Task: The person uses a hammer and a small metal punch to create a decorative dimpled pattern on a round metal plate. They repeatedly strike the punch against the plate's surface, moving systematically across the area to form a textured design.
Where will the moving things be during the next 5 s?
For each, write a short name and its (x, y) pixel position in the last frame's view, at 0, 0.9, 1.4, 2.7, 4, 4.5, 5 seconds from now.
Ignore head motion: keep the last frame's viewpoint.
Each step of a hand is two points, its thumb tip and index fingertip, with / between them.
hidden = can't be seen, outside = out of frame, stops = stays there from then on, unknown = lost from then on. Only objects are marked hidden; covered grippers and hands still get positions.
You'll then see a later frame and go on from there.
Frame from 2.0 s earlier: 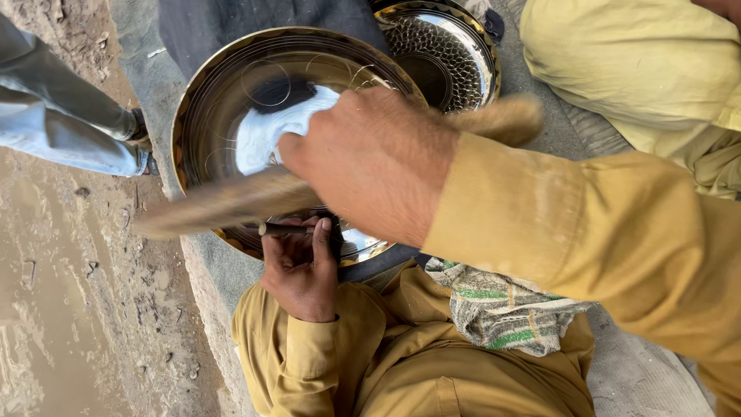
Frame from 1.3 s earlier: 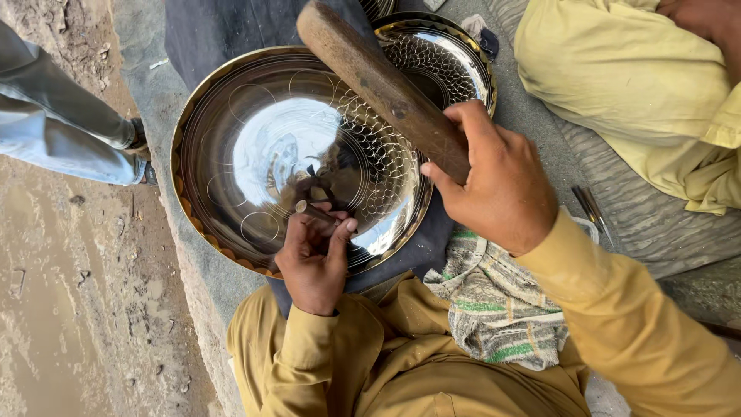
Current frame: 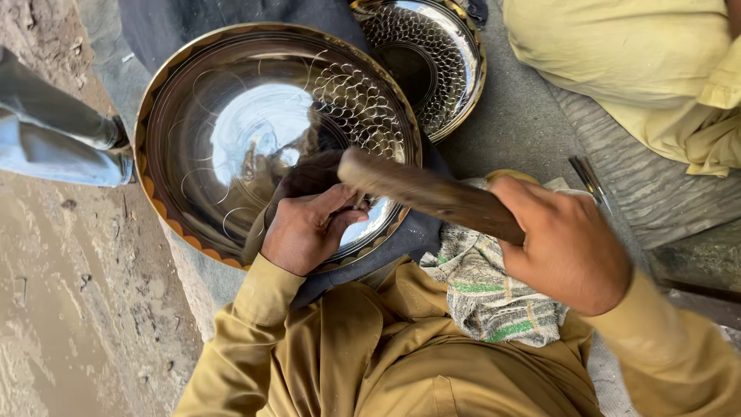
wooden mallet stick: (463, 205) (495, 239) (431, 150) (468, 173) (415, 153) (395, 136) (474, 212)
small metal punch: (360, 202) (392, 210) (266, 188) (364, 184) (307, 199) (302, 196) (350, 196)
left hand: (365, 217)/(366, 178) (366, 221)/(398, 201) (301, 211)/(280, 172) (361, 202)/(365, 167) (325, 195)/(312, 184) (327, 194)/(310, 188) (349, 213)/(357, 181)
right hand: (503, 233)/(495, 194) (465, 262)/(483, 243) (425, 211)/(441, 172) (503, 214)/(494, 174) (451, 162)/(424, 136) (460, 151)/(425, 117) (481, 249)/(489, 223)

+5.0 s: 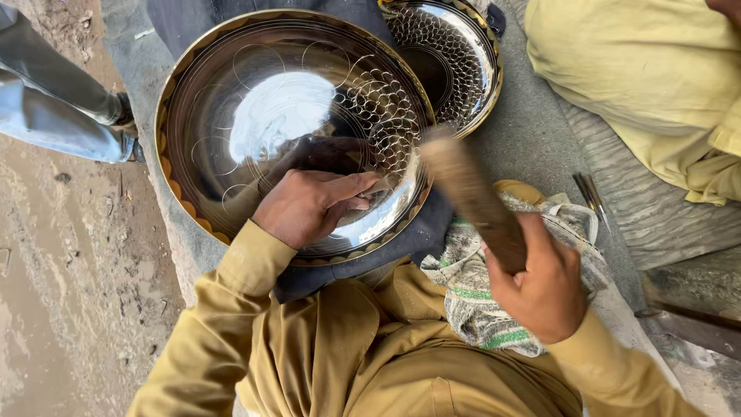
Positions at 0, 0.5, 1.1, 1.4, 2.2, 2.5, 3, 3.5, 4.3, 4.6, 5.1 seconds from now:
wooden mallet stick: (489, 218) (492, 190) (457, 168) (397, 156) (463, 235) (496, 203) (479, 178) (452, 161) (453, 184) (454, 228) (491, 178)
small metal punch: (370, 189) (376, 173) (340, 182) (316, 192) (374, 192) (355, 174) (366, 181) (358, 182) (345, 184) (370, 193) (356, 176)
large round metal plate: (295, 138) (302, 135) (314, 128) (306, 135) (307, 128) (305, 134) (307, 136) (312, 127) (301, 129) (311, 124) (313, 129)
left hand: (367, 205)/(379, 174) (366, 199)/(377, 166) (346, 189)/(341, 177) (339, 194)/(323, 193) (358, 207)/(382, 180) (358, 196)/(360, 152) (353, 200)/(361, 171) (327, 197)/(304, 178) (339, 201)/(344, 174) (339, 206)/(377, 181) (342, 198)/(354, 164)
right hand: (492, 254)/(502, 230) (490, 239)/(511, 212) (485, 179)/(471, 144) (448, 158)/(427, 137) (474, 257)/(489, 241) (483, 245)/(502, 217) (486, 226)/(487, 197) (451, 169)/(427, 140) (476, 220)/(476, 187) (463, 256)/(479, 241) (478, 224)/(495, 193)

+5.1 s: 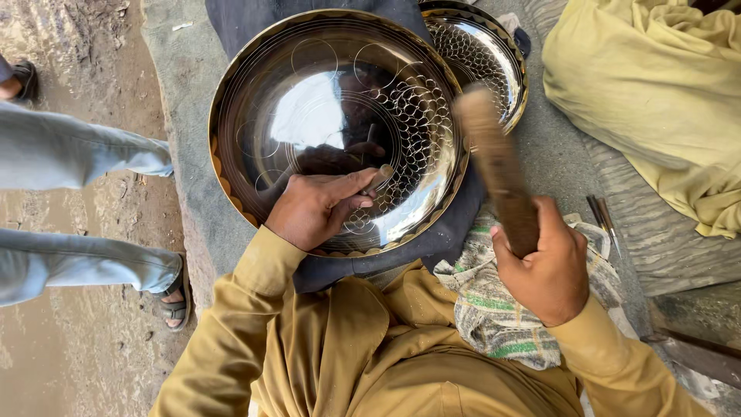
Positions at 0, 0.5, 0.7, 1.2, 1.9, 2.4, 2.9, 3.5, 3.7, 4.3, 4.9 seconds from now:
wooden mallet stick: (507, 191) (461, 169) (446, 161) (456, 189) (480, 231) (463, 171) (406, 169) (413, 138) (411, 143) (460, 209) (469, 208)
small metal punch: (376, 181) (335, 193) (338, 194) (345, 196) (359, 184) (344, 187) (329, 195) (311, 203) (316, 203) (369, 197) (312, 189)
left hand: (361, 201)/(376, 169) (346, 197)/(333, 190) (342, 201)/(321, 195) (350, 205)/(340, 187) (363, 208)/(370, 168) (348, 205)/(344, 171) (327, 214)/(291, 203) (338, 211)/(315, 197) (341, 211)/(318, 202) (363, 216)/(372, 186) (335, 202)/(317, 179)
right hand: (492, 234)/(510, 206) (465, 183)/(449, 148) (424, 169)/(406, 143) (493, 208)/(473, 166) (468, 272)/(486, 241) (490, 220)/(483, 185) (373, 174)/(364, 151) (449, 148)/(420, 112) (456, 159)/(431, 128) (481, 256)/(484, 229) (461, 248)/(478, 228)

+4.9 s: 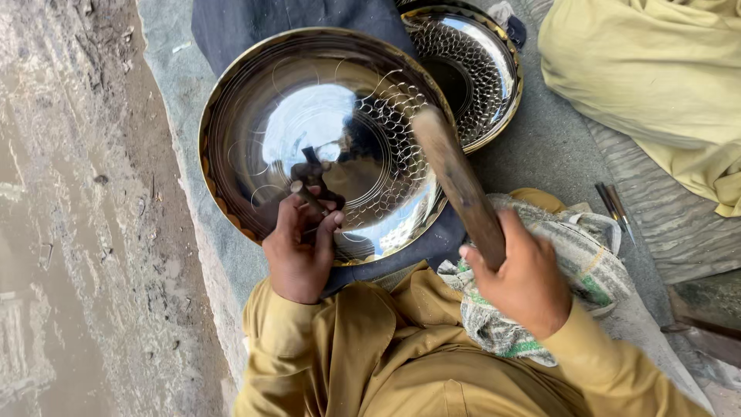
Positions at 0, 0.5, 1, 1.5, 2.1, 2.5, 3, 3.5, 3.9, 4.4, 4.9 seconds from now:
wooden mallet stick: (472, 208) (369, 158) (422, 160) (455, 168) (491, 234) (460, 262) (473, 258) (484, 225) (412, 160) (435, 150) (465, 164)
small metal punch: (313, 200) (314, 210) (329, 203) (335, 208) (395, 214) (394, 236) (409, 230) (324, 203) (327, 215) (337, 207) (359, 198)
large round metal plate: (326, 147) (325, 147) (327, 146) (327, 151) (332, 142) (343, 140) (336, 136) (325, 149) (337, 140) (332, 143) (332, 143)
left hand: (336, 212)/(316, 190) (338, 219)/(319, 209) (350, 222)/(329, 200) (356, 220)/(332, 195) (381, 234)/(396, 205) (386, 244)/(418, 229) (383, 240)/(416, 223) (348, 219)/(328, 190) (358, 220)/(327, 216) (363, 221)/(339, 201) (370, 225)/(354, 191)
right hand: (467, 250)/(483, 228) (426, 175)/(396, 149) (450, 161)/(420, 132) (487, 185)/(459, 151) (481, 276)/(493, 257) (462, 281)/(483, 269) (467, 282)/(484, 262) (481, 266)/(494, 243) (453, 187)/(435, 141) (468, 165)/(437, 140) (510, 197)/(490, 168)

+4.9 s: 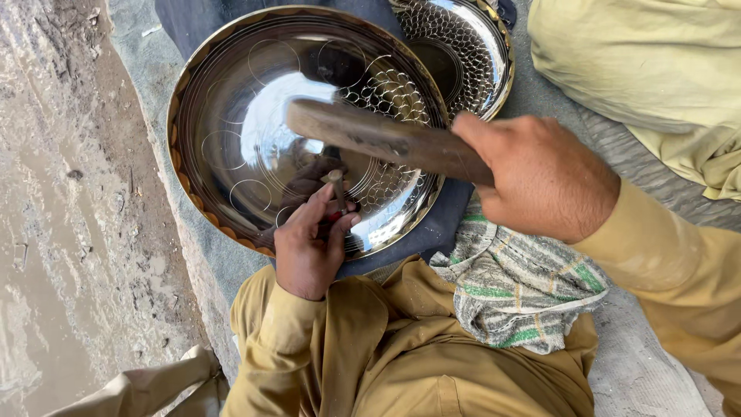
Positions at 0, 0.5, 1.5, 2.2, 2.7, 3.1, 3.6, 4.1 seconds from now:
wooden mallet stick: (446, 154) (493, 225) (493, 224) (467, 212) (387, 132) (394, 134) (463, 179) (498, 224)
small metal punch: (339, 192) (385, 209) (386, 211) (365, 205) (306, 214) (313, 210) (358, 195) (396, 214)
left hand: (351, 219)/(334, 185) (372, 232)/(389, 197) (372, 233)/(398, 197) (363, 223)/(362, 190) (337, 216)/(313, 217) (342, 215)/(315, 207) (364, 220)/(358, 187) (381, 230)/(405, 200)
right hand: (492, 187)/(471, 158) (483, 266)/(494, 246) (487, 269)/(505, 242) (491, 235)/(492, 208) (418, 143)/(386, 109) (399, 150)/(378, 126) (503, 211)/(489, 184) (498, 257)/(514, 227)

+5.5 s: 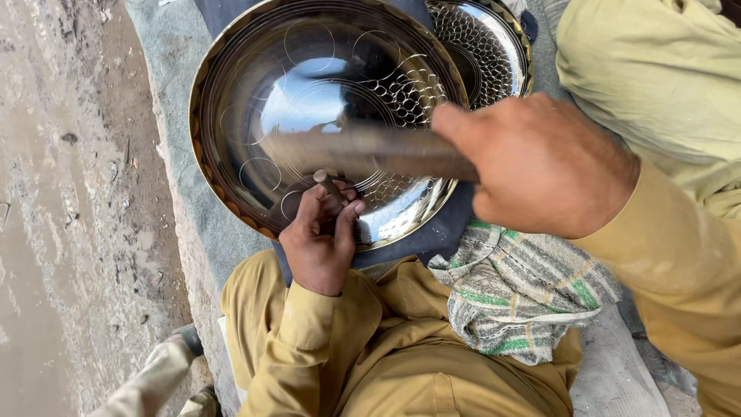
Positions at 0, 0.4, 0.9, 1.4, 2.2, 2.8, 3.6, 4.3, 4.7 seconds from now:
wooden mallet stick: (446, 155) (431, 120) (459, 154) (489, 245) (473, 166) (420, 127) (491, 205) (492, 196) (416, 145)
small metal punch: (332, 189) (322, 200) (344, 173) (407, 204) (341, 195) (310, 206) (395, 186) (380, 185) (325, 188)
left hand: (353, 205)/(334, 188) (354, 203)/(333, 205) (361, 200)/(356, 167) (382, 215)/(415, 191) (351, 199)/(337, 183) (346, 199)/(323, 200) (375, 206)/(403, 176) (369, 204)/(385, 172) (347, 195)/(332, 188)
right hand: (493, 177)/(462, 141) (456, 131)/(424, 100) (479, 195)/(486, 149) (498, 269)/(519, 240) (474, 179)/(455, 144) (390, 143)/(378, 114) (508, 231)/(515, 196) (498, 232)/(503, 206) (469, 168)/(443, 138)

